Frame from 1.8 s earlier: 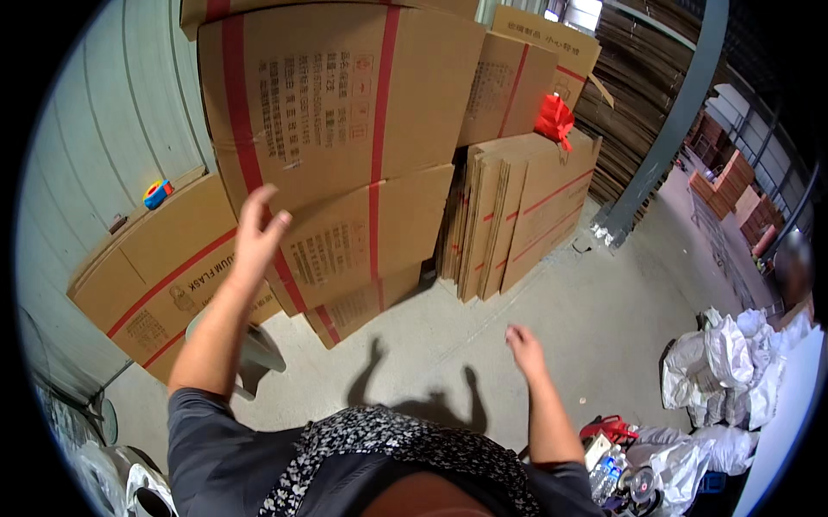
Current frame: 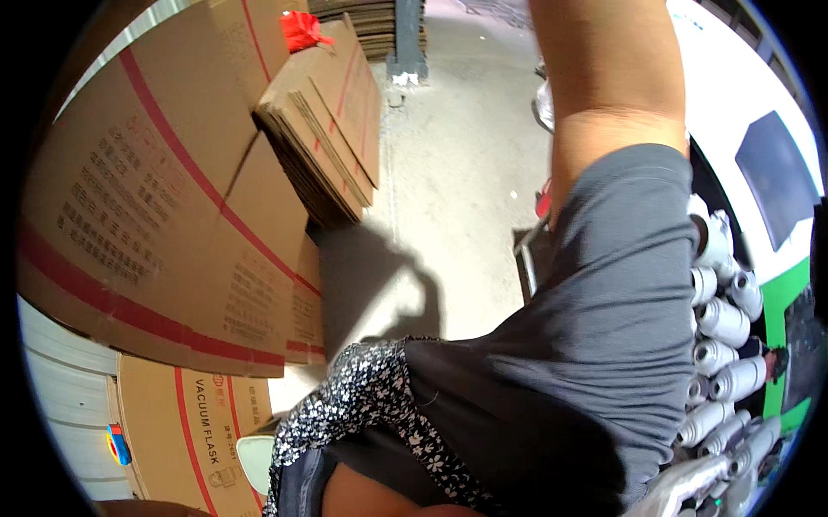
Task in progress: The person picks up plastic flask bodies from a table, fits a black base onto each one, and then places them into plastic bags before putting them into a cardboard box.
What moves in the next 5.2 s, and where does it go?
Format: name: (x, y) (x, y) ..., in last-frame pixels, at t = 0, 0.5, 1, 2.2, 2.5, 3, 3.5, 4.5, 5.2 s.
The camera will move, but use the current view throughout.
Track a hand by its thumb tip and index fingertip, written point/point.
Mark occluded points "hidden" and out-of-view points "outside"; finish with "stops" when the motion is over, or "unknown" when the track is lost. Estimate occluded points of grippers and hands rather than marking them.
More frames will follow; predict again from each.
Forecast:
open cardboard box: hidden hidden (733, 337) (500, 347) (500, 347) (500, 347) (499, 402) (496, 445) (599, 393)
pale green plastic stool: (259, 459) (259, 459) (259, 459) (259, 459) (259, 459) (259, 459) (259, 459) (296, 459) (413, 471)

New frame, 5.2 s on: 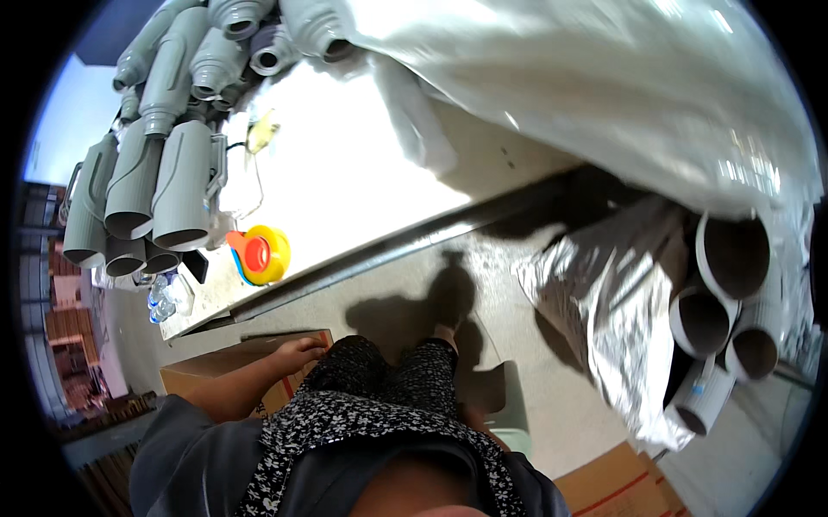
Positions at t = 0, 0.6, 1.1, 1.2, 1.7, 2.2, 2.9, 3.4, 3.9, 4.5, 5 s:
open cardboard box: (239, 368) (197, 365) (197, 365) (197, 365) (197, 365) (247, 435) (222, 392) stops
pale green plastic stool: (502, 414) (462, 343) hidden hidden hidden hidden hidden hidden hidden hidden hidden
grey plastic flask body: (734, 256) (734, 256) (734, 256) (734, 256) (734, 256) (734, 256) (734, 256) (760, 350) (321, 247) (246, 218) (337, 246)
left hand: (320, 351)/(323, 347) (273, 367)/(275, 365) (326, 390)/(332, 385) (324, 391)/(333, 387) (339, 358)/(342, 345) (244, 410)/(226, 411) (245, 314)/(239, 299) (314, 304)/(301, 266) (240, 309)/(244, 290) (195, 280)/(204, 277) (267, 288)/(270, 272)
right hand: (458, 410)/(463, 405) (448, 356)/(454, 352) (469, 294)/(471, 290) (479, 277)/(481, 277) (488, 232)/(479, 237) (513, 245)/(508, 247) (629, 255)/(652, 231) unknown

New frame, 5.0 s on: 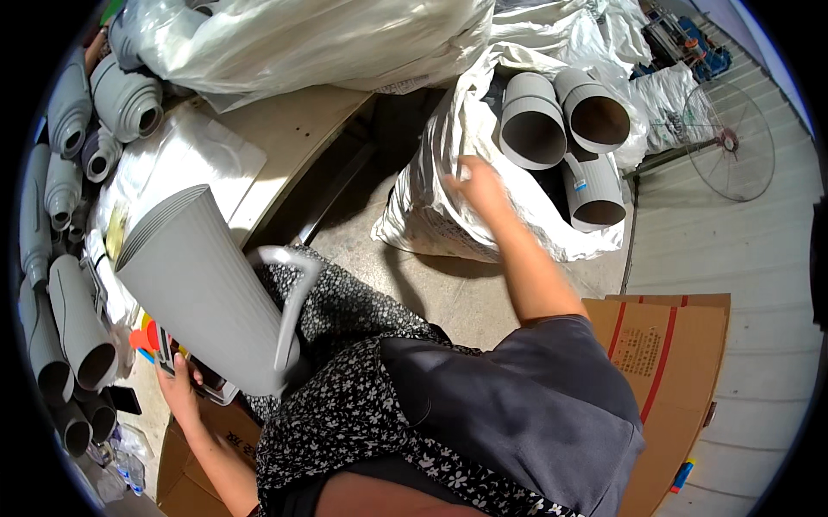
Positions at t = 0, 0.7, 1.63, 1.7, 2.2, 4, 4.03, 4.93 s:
grey plastic flask body: (213, 291) (242, 271) (241, 288) (236, 294) (271, 289) (268, 291) (264, 290) (225, 307)
black round flask base: hidden hidden hidden hidden hidden (331, 203) (330, 201) (229, 200)
white woven sack: (485, 187) (471, 174) (460, 178) (454, 180) (461, 192) stops
left hand: (178, 353)/(173, 341) (216, 334)/(209, 329) (228, 353)/(210, 338) (224, 357)/(207, 343) (239, 357)/(225, 340) (296, 364)/(285, 346) (291, 365)/(283, 347) (318, 376)/(312, 343)
right hand: (448, 192)/(459, 173) (441, 212)/(448, 203) (369, 212)/(378, 208) (388, 201)/(395, 195) (439, 188)/(459, 175) (299, 224)/(290, 187) (299, 224)/(288, 186) (201, 241)/(195, 225)

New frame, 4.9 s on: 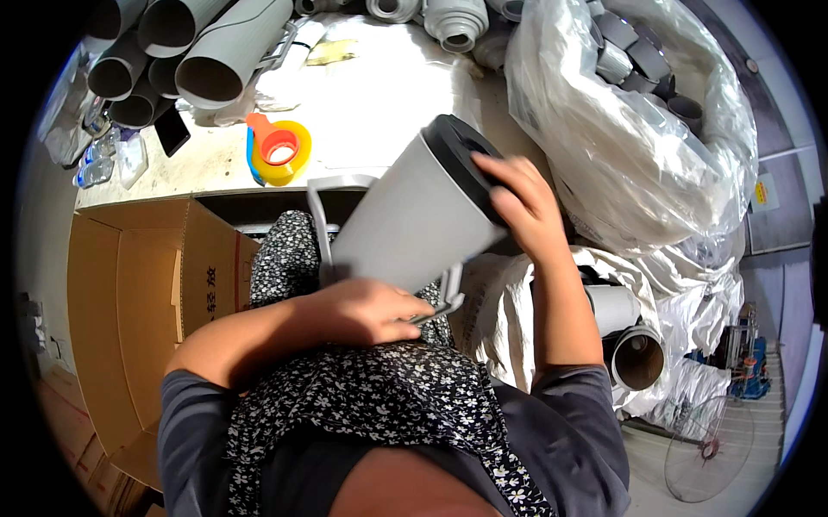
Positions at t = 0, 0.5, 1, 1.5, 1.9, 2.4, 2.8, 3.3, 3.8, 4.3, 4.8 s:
open cardboard box: (155, 310) (155, 310) (155, 310) (155, 310) (155, 310) (155, 310) (155, 310) (155, 310) (131, 326) (187, 228) (187, 228)
grey plastic flask body: (408, 220) (413, 246) (428, 239) (408, 243) (410, 258) (410, 258) (365, 174) (122, 331) (262, 391) (251, 380) hidden
black round flask base: (468, 168) (515, 245) (507, 227) (487, 219) (511, 242) (511, 242) (395, 93) (61, 360) hidden hidden hidden
small clear plastic bag: hidden (402, 101) (413, 119) (423, 105) (406, 122) (451, 174) (365, 159) (136, 322) (260, 388) (250, 384) hidden
orange and blue tape dispenser with yellow tape: (277, 150) (277, 150) (277, 150) (277, 150) (277, 150) (277, 150) (277, 150) (277, 150) (277, 150) (246, 163) (246, 147)
left hand: (413, 338)/(424, 313) (348, 207)/(338, 174) (373, 276)/(380, 220) (356, 263)/(359, 216) (394, 141)/(391, 137) (351, 198)/(362, 186) (405, 265)/(412, 221) (86, 388)/(74, 368) (266, 388)/(265, 388) (269, 383)/(269, 380) (176, 243)/(175, 230)
right hand: (503, 187)/(487, 166) (547, 252)/(526, 239) (402, 128)/(402, 129) (419, 101)/(413, 114) (427, 126)/(417, 138) (500, 269)/(498, 263) (371, 315)/(363, 309) (207, 330)/(184, 324) (245, 293)/(231, 282) (270, 192)/(249, 177) (452, 242)/(458, 214)

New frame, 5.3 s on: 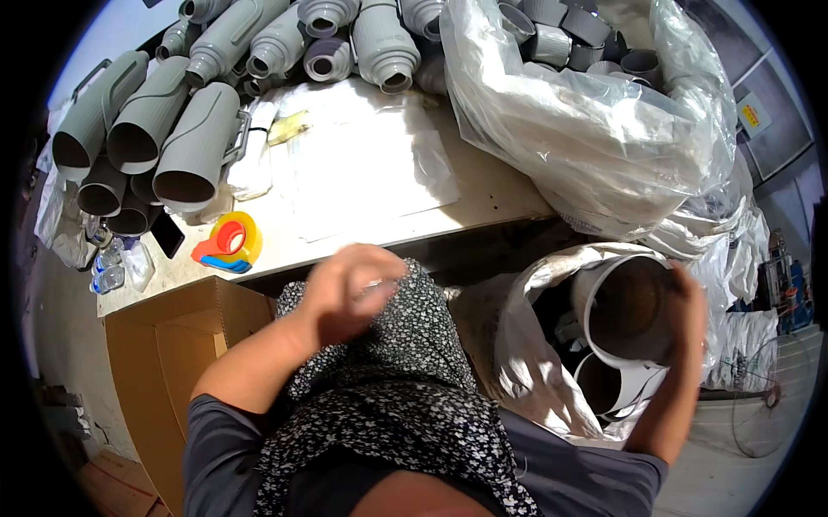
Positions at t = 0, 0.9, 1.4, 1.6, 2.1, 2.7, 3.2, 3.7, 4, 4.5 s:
grey plastic flask body: (627, 308) (333, 247) (373, 253) (373, 253) (373, 253) (337, 269) (269, 179) (286, 224) (410, 283) (414, 273)
grey flask cup lid: hidden hidden hidden hidden (591, 118) (430, 130) (374, 98) (385, 323) hidden hidden
large clear bag of grey lids: (589, 103) (576, 90) (592, 100) (599, 107) (582, 104) (555, 83) stops
left hand: (390, 285)/(400, 269) (290, 279)/(258, 243) (504, 169)/(534, 157) (518, 179)/(544, 170) (488, 208)/(522, 185) (305, 275)/(300, 273) (198, 210)/(216, 208) (213, 250)/(229, 253) (331, 297)/(332, 281) (344, 308)/(342, 290)
right hand: (674, 292)/(670, 264) (598, 122)/(608, 120) (567, 200)/(580, 191) (644, 169)/(657, 177) (597, 137)/(612, 136) (446, 175)/(450, 161) (394, 148)/(396, 126) (407, 341)/(399, 320) (558, 286)/(558, 280) (563, 290)/(576, 281)

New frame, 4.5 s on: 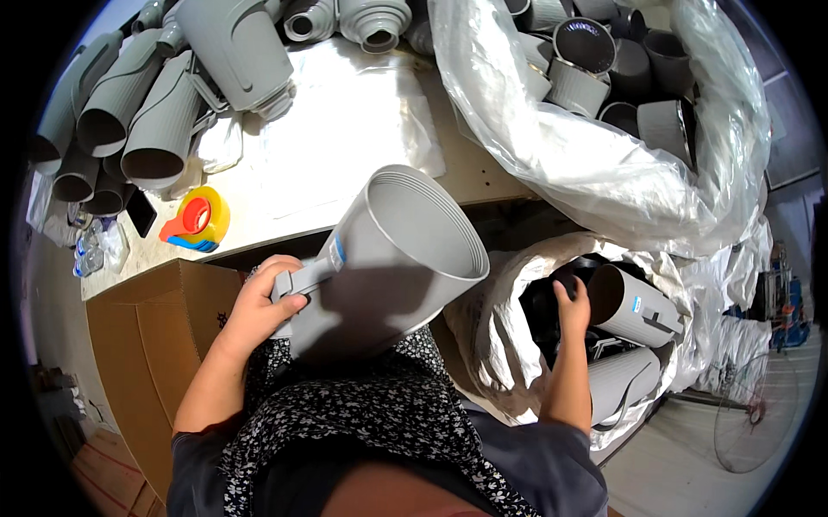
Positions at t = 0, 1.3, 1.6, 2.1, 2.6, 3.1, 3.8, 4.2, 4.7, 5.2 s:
grey plastic flask body: (382, 265) (345, 285) (344, 293) (331, 301) (311, 292) (311, 292) (291, 230) (183, 391) (263, 424) (245, 389)
black round flask base: (569, 284) (423, 195) (458, 235) (423, 274) (410, 232) (410, 232) (312, 128) hidden hidden hidden
small clear plastic bag: hidden hidden (312, 148) (347, 140) (318, 150) (343, 152) (289, 206) (200, 369) (265, 425) (247, 390)
left hand: (303, 301)/(302, 279) (378, 388)/(385, 347) (286, 269)/(286, 242) (286, 300)/(313, 255) (316, 201)/(292, 178) (298, 202)/(289, 165) (343, 316)/(339, 277) (117, 430)/(111, 413) (265, 376)/(262, 372) (257, 354)/(265, 348)
right hand: (558, 285)/(573, 277) (430, 215)/(434, 185) (491, 278)/(467, 261) (348, 149)/(355, 149) (341, 146)/(338, 175) (495, 187)/(475, 191) (333, 371)/(326, 369) (331, 355)/(321, 347) (351, 350)/(348, 340) (306, 141)/(316, 123)

